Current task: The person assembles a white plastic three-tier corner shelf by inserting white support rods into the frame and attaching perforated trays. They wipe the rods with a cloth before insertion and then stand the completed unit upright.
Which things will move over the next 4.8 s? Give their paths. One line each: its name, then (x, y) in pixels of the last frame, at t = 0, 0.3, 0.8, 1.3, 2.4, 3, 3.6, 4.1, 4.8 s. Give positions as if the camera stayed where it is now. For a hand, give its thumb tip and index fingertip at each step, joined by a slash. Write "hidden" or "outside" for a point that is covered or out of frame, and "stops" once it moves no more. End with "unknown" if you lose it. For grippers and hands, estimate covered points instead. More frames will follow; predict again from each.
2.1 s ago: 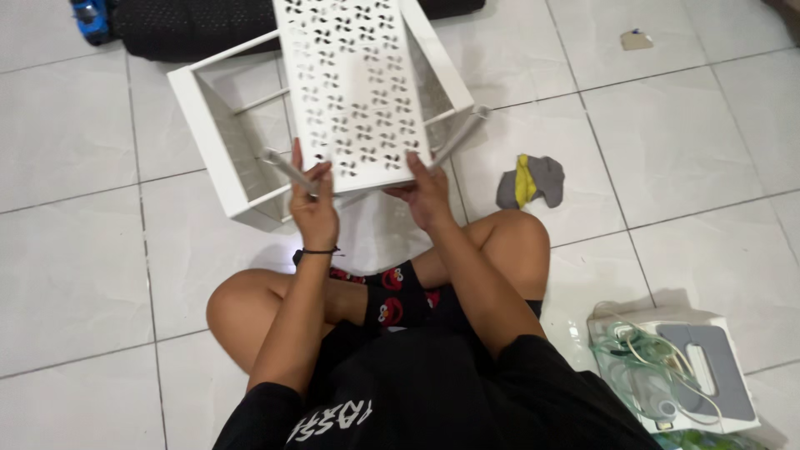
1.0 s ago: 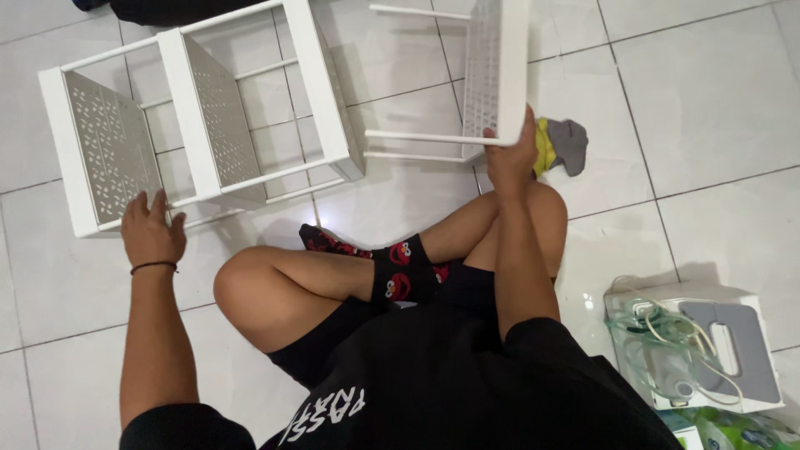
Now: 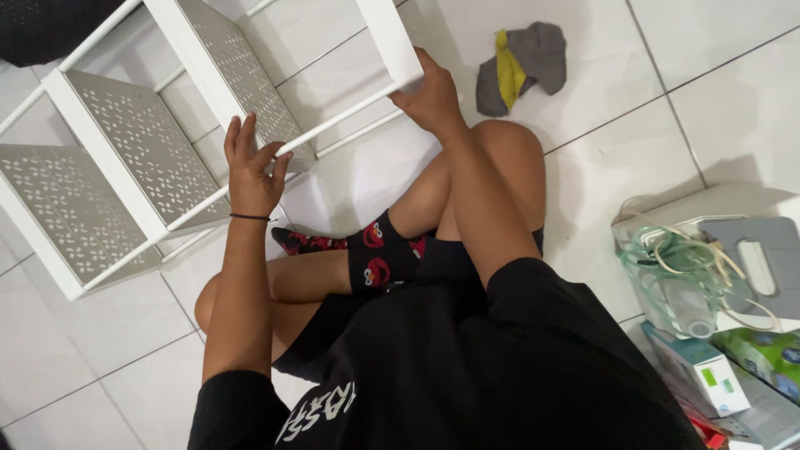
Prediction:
white perforated tray: (385, 25) (373, 27) (378, 15) (372, 16) outside outside (340, 18) (439, 7) (372, 7)
white tiered shelf frame: (135, 150) (142, 149) (161, 143) (164, 147) (90, 136) stops
left hand: (288, 156)/(282, 147) (286, 163)/(279, 153) (286, 163)/(281, 154) (283, 162)/(280, 155) (270, 160)/(252, 133) (287, 143)/(245, 108) (366, 141)/(358, 124) (378, 177)/(359, 145) (383, 131)/(366, 137)
right hand: (384, 90)/(401, 43) (385, 99)/(391, 64) (386, 103)/(393, 73) (383, 104)/(395, 70) (475, 58)/(472, 35) (429, 69)/(442, 45) (379, 99)/(416, 52) (462, 29)/outside (386, 38)/outside

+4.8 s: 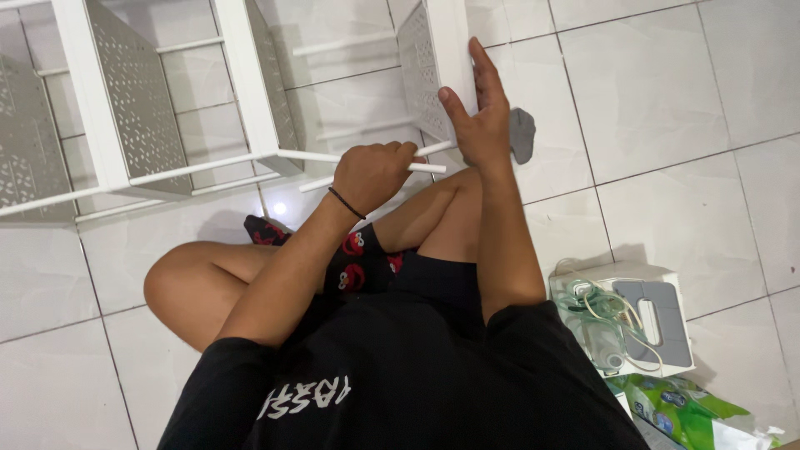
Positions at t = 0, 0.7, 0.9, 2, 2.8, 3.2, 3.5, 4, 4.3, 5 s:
white perforated tray: (438, 65) (481, 53) (477, 57) (453, 72) (516, 49) (453, 67) (439, 68) (421, 79) (409, 85) (481, 22)
bunch of white rods: (394, 162) (362, 167) (350, 156) (383, 174) (362, 202) (372, 172) (384, 176) (380, 167) (386, 184) (242, 186)
left hand: (417, 161)/(401, 162) (385, 172)/(377, 182) (377, 173)/(353, 172) (414, 174)/(422, 170) (393, 193)/(395, 171) (411, 176)/(414, 155) (423, 182)/(410, 183) (411, 167)/(407, 160) (414, 181)/(412, 171) (256, 165)/(245, 166)
right hand: (444, 90)/(475, 46) (532, 46)/(520, 61) (538, 50)/(526, 68) (478, 155)/(478, 142) (569, 96)/(549, 131) (555, 82)/(526, 88) (525, 77)/(496, 92) (446, 122)/(436, 132) (457, 119)/(446, 146) (437, 89)/(458, 104)

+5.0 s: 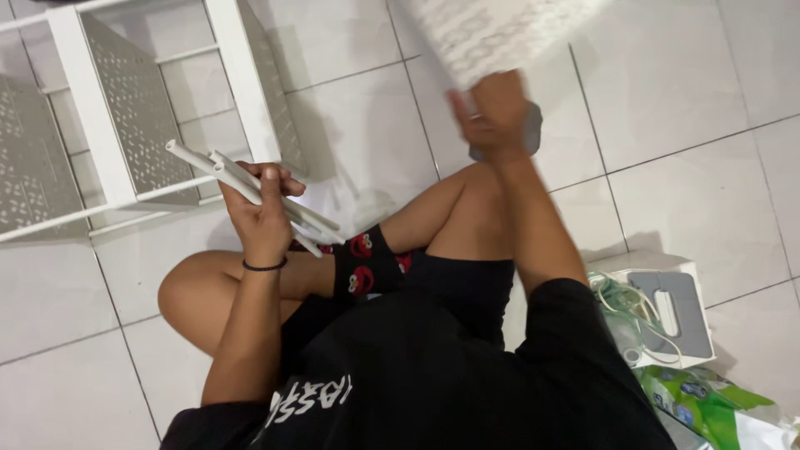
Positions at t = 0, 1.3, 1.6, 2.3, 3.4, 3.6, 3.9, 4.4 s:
white perforated tray: (500, 22) (466, 71) stops
gray and yellow cloth: (525, 130) (501, 134) (500, 136) (483, 112) (394, 181) (392, 184) (394, 175) (384, 179)
bunch of white rods: (260, 195) (356, 149) (368, 157) (361, 169) (345, 178) stops
white support rod: hidden hidden hidden hidden (370, 146) (349, 143) (361, 148) (338, 142)
left hand: (274, 174)/(263, 174) (363, 166)/(344, 147) (369, 185)/(349, 159) (352, 200)/(347, 192) (375, 181)/(373, 172) (363, 180)/(363, 173) (365, 183)/(359, 170) (356, 185)/(360, 178)
right hand: (454, 92)/(476, 108) (506, 130)/(538, 120) (507, 130)/(539, 126) (509, 91)/(512, 96) (390, 177)/(373, 167) (384, 183)/(382, 168) (372, 191)/(386, 189) (370, 193)/(366, 171)

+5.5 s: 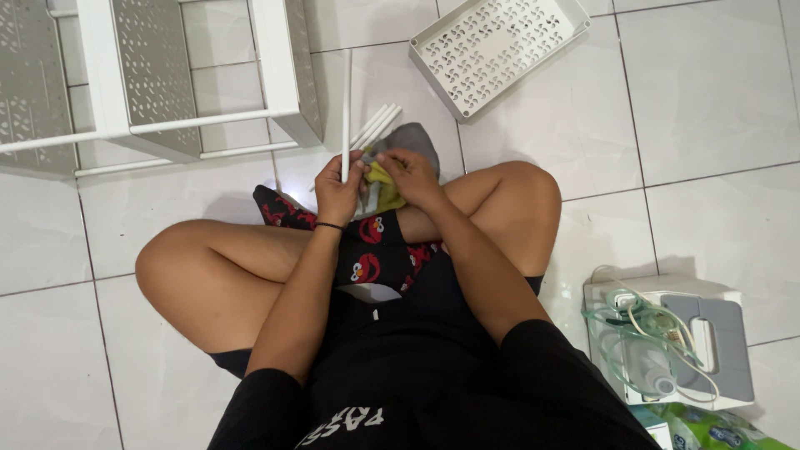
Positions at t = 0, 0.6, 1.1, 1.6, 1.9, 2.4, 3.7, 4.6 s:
gray and yellow cloth: (398, 169) (401, 152) (396, 164) (401, 153) (405, 151) (454, 128) (424, 160) (467, 151)
white support rod: (346, 116) (386, 118) (393, 130) (406, 152) (402, 169) (377, 174) (338, 172) (273, 160)
left hand: (360, 163)/(362, 155) (372, 174)/(377, 158) (379, 176)/(378, 191) (397, 197)/(389, 204) (391, 211)/(388, 220) (355, 212)/(369, 234) (264, 150)/(310, 174) (166, 149)/(209, 175)
right hand: (380, 159)/(377, 162) (421, 136)/(399, 125) (382, 155)/(373, 155) (418, 128)/(397, 141) (428, 127)/(407, 134) (482, 106)/(459, 104) (364, 185)/(365, 174) (410, 159)/(405, 119)

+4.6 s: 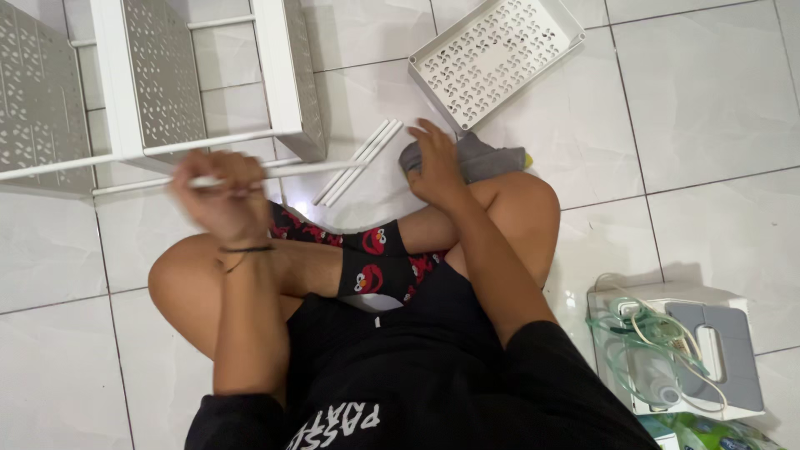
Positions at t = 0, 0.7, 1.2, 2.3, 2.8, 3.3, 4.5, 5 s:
gray and yellow cloth: (469, 160) (494, 158) (494, 158) (494, 158) (494, 158) (472, 162) (392, 172) (402, 162)
white support rod: (281, 171) (372, 131) (374, 137) (363, 132) (364, 122) stops
white support rod: hidden hidden hidden hidden hidden (353, 149) (417, 142) (418, 155)
left hand: (178, 162)/(219, 186) (316, 155)/(272, 108) (311, 150)/(271, 114) (314, 150)/(270, 105) (337, 194)/(326, 187) (333, 190)/(324, 187) (399, 186)/(392, 199) (402, 199)/(396, 211)
right hand: (414, 168)/(409, 130) (393, 144)/(390, 133) (392, 142)/(379, 131) (388, 130)/(386, 121) (425, 159)/(427, 144) (430, 179)/(430, 152) (407, 156)/(393, 163) (426, 136)/(406, 145)

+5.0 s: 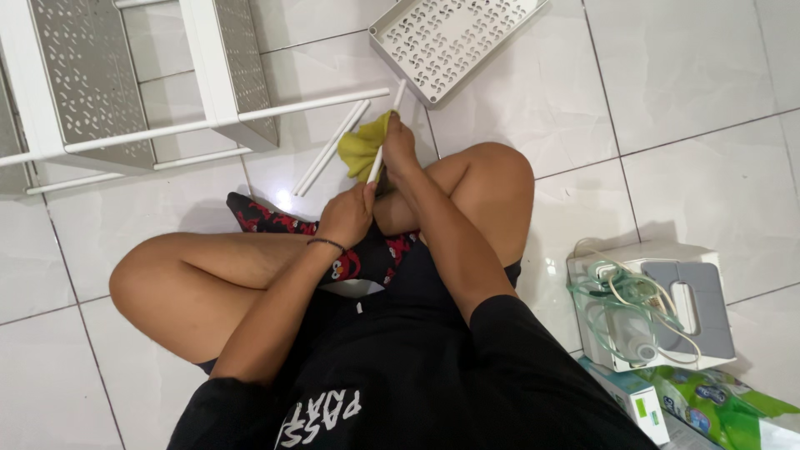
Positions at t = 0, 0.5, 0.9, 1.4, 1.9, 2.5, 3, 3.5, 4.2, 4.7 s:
gray and yellow cloth: (368, 145) (384, 136) (409, 109) (335, 138) (287, 204) (298, 209) (387, 146) (428, 137) stops
white support rod: (386, 135) (388, 173) (339, 127) (370, 102) (284, 211) (288, 225) (205, 228) (304, 189) (345, 142) (340, 146)
left hand: (372, 184)/(367, 197) (367, 220)/(367, 238) (310, 197)/(323, 232) (304, 170)/(308, 161) (250, 207)/(265, 253) (210, 232)/(235, 277) (48, 298)/(112, 325) (224, 167)/(241, 196) (253, 158)/(243, 143) (237, 160)/(235, 141)
right hand: (393, 114)/(373, 125) (427, 99)/(405, 103) (450, 83)/(419, 76) (378, 97)/(357, 90) (299, 204)/(295, 186) (302, 213)/(310, 199) (388, 148)/(388, 145) (346, 197)/(339, 182) (371, 146)/(368, 139) (367, 148)/(365, 140)

